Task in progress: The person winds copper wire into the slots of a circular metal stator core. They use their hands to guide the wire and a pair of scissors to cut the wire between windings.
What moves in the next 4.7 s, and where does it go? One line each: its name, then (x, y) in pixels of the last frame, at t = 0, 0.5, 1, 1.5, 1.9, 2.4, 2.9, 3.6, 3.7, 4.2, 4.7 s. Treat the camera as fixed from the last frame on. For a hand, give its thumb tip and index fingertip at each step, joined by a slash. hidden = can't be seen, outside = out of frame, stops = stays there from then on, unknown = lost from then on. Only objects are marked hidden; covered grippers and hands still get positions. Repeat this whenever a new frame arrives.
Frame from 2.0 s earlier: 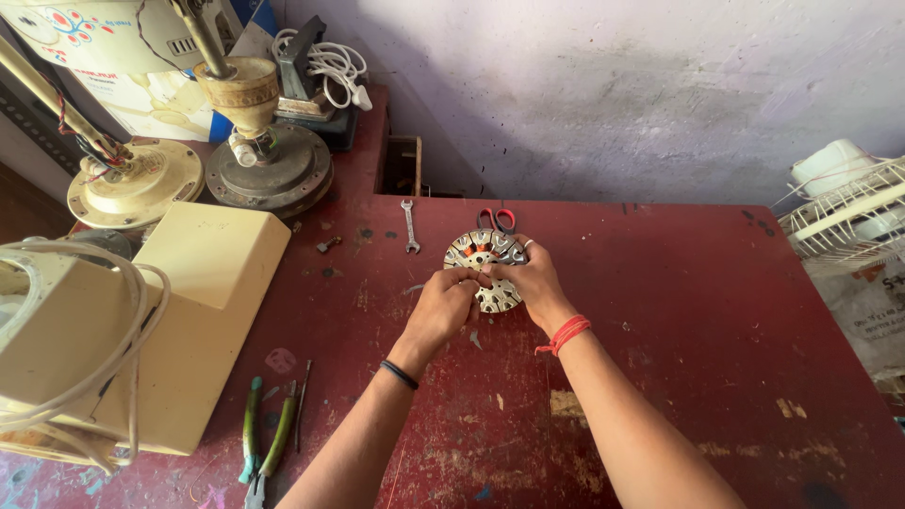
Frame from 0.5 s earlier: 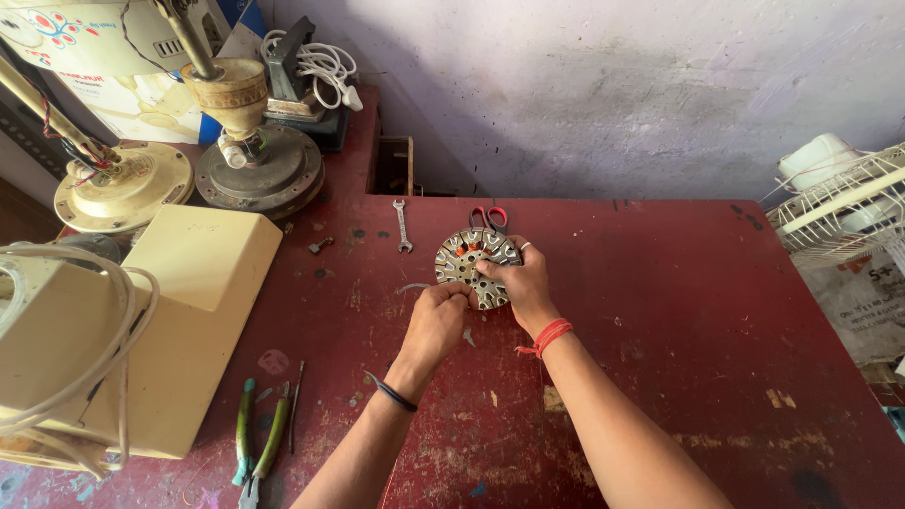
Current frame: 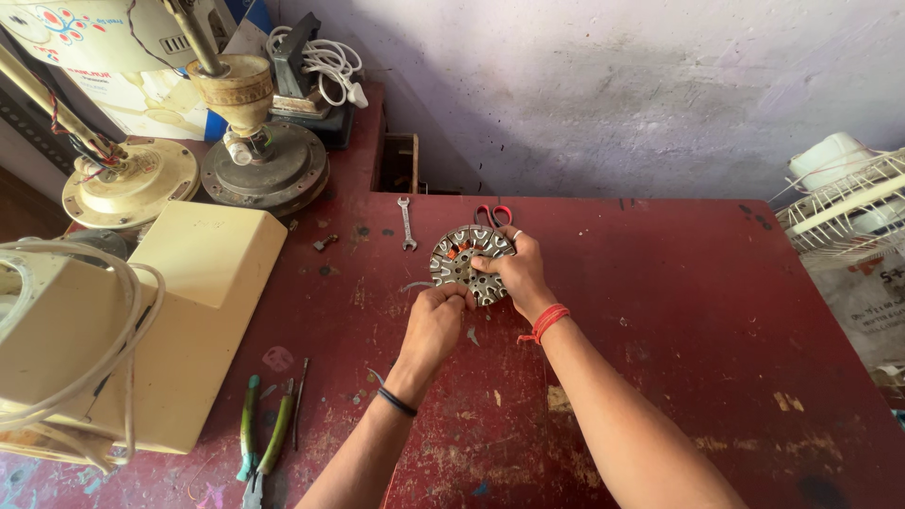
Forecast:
circular metal stator core: (472, 266) (470, 265) (450, 270) (471, 269) (469, 269) (465, 269) (469, 270) (476, 269) stops
thin copper wire: (464, 301) (457, 321) (427, 346) (439, 350) (390, 406) (405, 409) (403, 401) (416, 394) (417, 393) (428, 392) (424, 392)
left hand: (455, 302)/(474, 311) (439, 328)/(459, 334) (405, 351)/(425, 353) (433, 344)/(439, 354) (453, 287)/(465, 296) (468, 302)/(473, 299) (444, 247)/(447, 249) (459, 228)/(455, 231) (459, 228)/(456, 230) (458, 249)/(453, 246) (462, 239)/(454, 245)
right hand: (475, 259)/(485, 239) (472, 259)/(489, 223) (468, 262)/(465, 223) (486, 264)/(497, 217) (481, 259)/(480, 227) (478, 260)/(466, 241) (470, 258)/(473, 251) (482, 246)/(486, 219) (482, 246)/(484, 217) (478, 248)/(479, 222) (475, 251)/(480, 214)

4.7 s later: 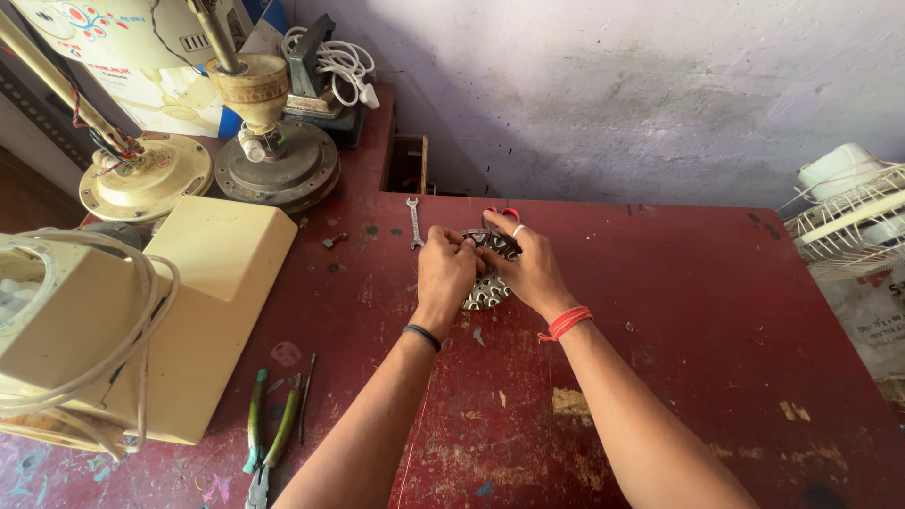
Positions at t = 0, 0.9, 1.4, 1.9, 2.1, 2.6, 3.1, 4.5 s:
thin copper wire: (426, 389) (425, 399) hidden hidden hidden hidden hidden (474, 368)
left hand: (468, 238)/(461, 244) (469, 248)/(466, 245) (478, 264)/(481, 264) (474, 278)/(478, 276) (474, 276)/(480, 279) (468, 281)/(479, 282) (470, 291)/(479, 289) (465, 439)/(477, 436)
right hand: (481, 251)/(487, 214) (482, 251)/(474, 234) (482, 250)/(476, 237) (480, 254)/(477, 237) (478, 258)/(478, 239) (480, 259)/(484, 242) stops

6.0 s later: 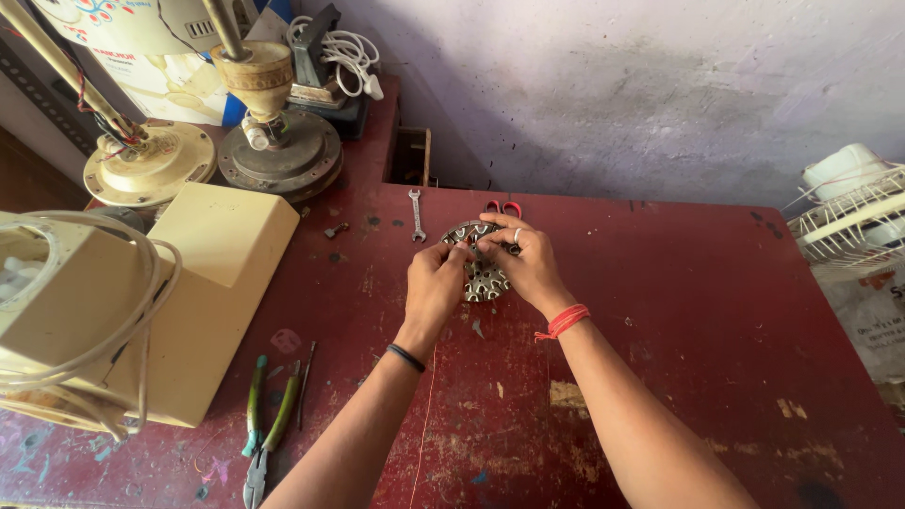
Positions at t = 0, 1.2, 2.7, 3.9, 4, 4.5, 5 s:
thin copper wire: (431, 382) (439, 375) (438, 374) hidden hidden (467, 382) (443, 390)
left hand: (460, 243)/(472, 262) (470, 231)/(483, 259) (476, 255)/(483, 281) (491, 289)/(514, 302) (488, 291)/(510, 305) (479, 300)/(502, 315) (451, 251)/(429, 263)
right hand: (483, 246)/(481, 240) (485, 240)/(491, 216) (485, 246)/(480, 230) (489, 241)/(485, 233) (488, 242)/(485, 232) (488, 246)/(489, 229) (473, 253)/(481, 239)

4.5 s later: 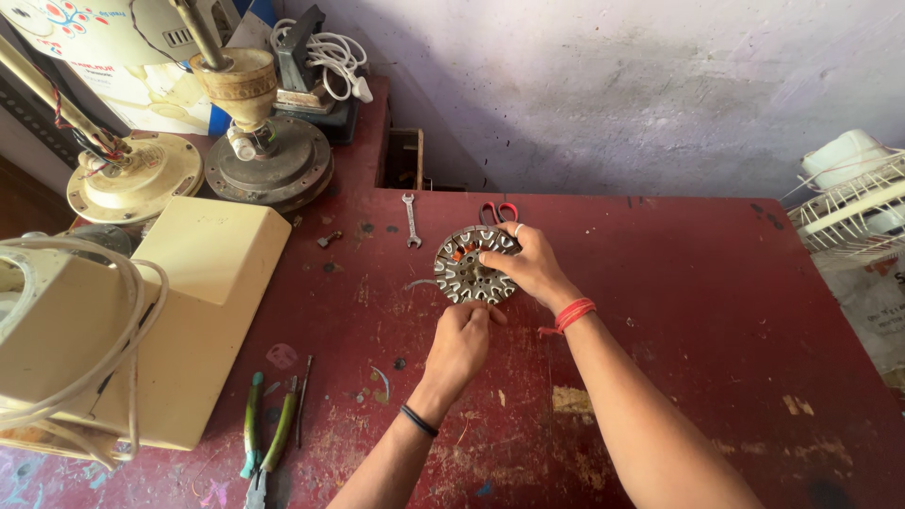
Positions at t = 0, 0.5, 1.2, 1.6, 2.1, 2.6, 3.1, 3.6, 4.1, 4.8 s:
circular metal stator core: (477, 266) (470, 273) (446, 263) (454, 269) (451, 267) (448, 269) (449, 271) (448, 276) stops
thin copper wire: (467, 396) (442, 407) (459, 334) (469, 334) (465, 322) (442, 352) (414, 286) (395, 320) (420, 289) (422, 340)
left hand: (477, 312)/(500, 325) (447, 264)/(424, 275) (436, 256)/(447, 222) (452, 261)/(455, 226) (448, 254)/(451, 227) (453, 250)/(457, 228) (444, 252)/(448, 232) (444, 255)/(446, 237) stops
right hand: (484, 255)/(486, 237) (470, 262)/(478, 247) (444, 263)/(447, 239) (457, 256)/(460, 245) (454, 247)/(467, 231) (450, 270)/(457, 273) (394, 351)/(401, 353) (356, 424)/(382, 416) (452, 292)/(418, 274) (441, 285)/(436, 281)

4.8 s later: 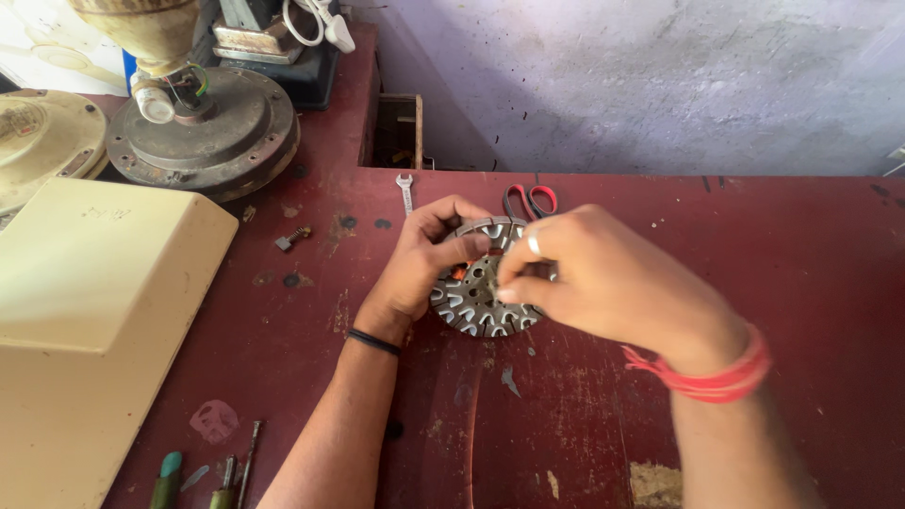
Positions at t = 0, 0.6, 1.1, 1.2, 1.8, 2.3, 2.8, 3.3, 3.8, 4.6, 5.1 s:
thin copper wire: (477, 379) (512, 358) (497, 357) (495, 355) (580, 322) (563, 297) (531, 338) (539, 330) (553, 332) (572, 340) (566, 361)
left hand: (487, 239)/(491, 227) (502, 257)/(496, 232) (508, 260)/(497, 233) (511, 259)/(500, 231) (510, 253)/(495, 228) (511, 256)/(496, 229) (513, 257)/(522, 206) (488, 233)/(506, 212) (482, 230)/(504, 210) (471, 205)/(494, 222) (479, 214)/(495, 222)
right hand: (504, 292)/(494, 285) (549, 238)/(532, 226) (534, 244)/(522, 236) (500, 288)/(476, 274) (566, 238)/(546, 214) (556, 176)/(575, 136) (520, 216)/(512, 176) (515, 218)/(514, 190) (519, 251)/(505, 239) (529, 281)/(517, 262) (511, 302)/(500, 293)

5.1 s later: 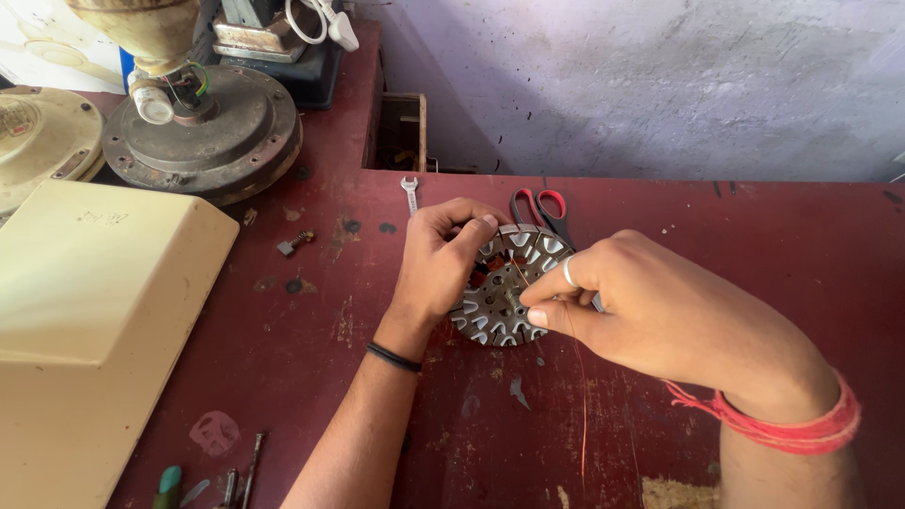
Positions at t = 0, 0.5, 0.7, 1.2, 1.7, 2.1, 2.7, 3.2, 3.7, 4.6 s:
circular metal stator core: (509, 286) (514, 286) (518, 284) (530, 276) (519, 285) (520, 288) (509, 286) (530, 269) (524, 281) (522, 291)
thin copper wire: (583, 375) (551, 411) (481, 424) (422, 441) (406, 460) (525, 292) (532, 292) (497, 288) (489, 299) (480, 387)
left hand: (488, 219)/(505, 227) (499, 216)/(495, 246) (513, 236)/(517, 243) (516, 238)/(524, 234) (518, 241)/(525, 236) (521, 240)/(528, 226) (511, 234)/(524, 226) (523, 254)/(529, 232) stops
right hand: (525, 313)/(513, 302) (535, 349)/(514, 337) (486, 398)/(485, 364) (400, 415)/(411, 367) (437, 453)/(424, 433) (539, 465)/(505, 378) (529, 303)/(543, 313) (453, 368)/(479, 380) (445, 398)/(460, 403) outside

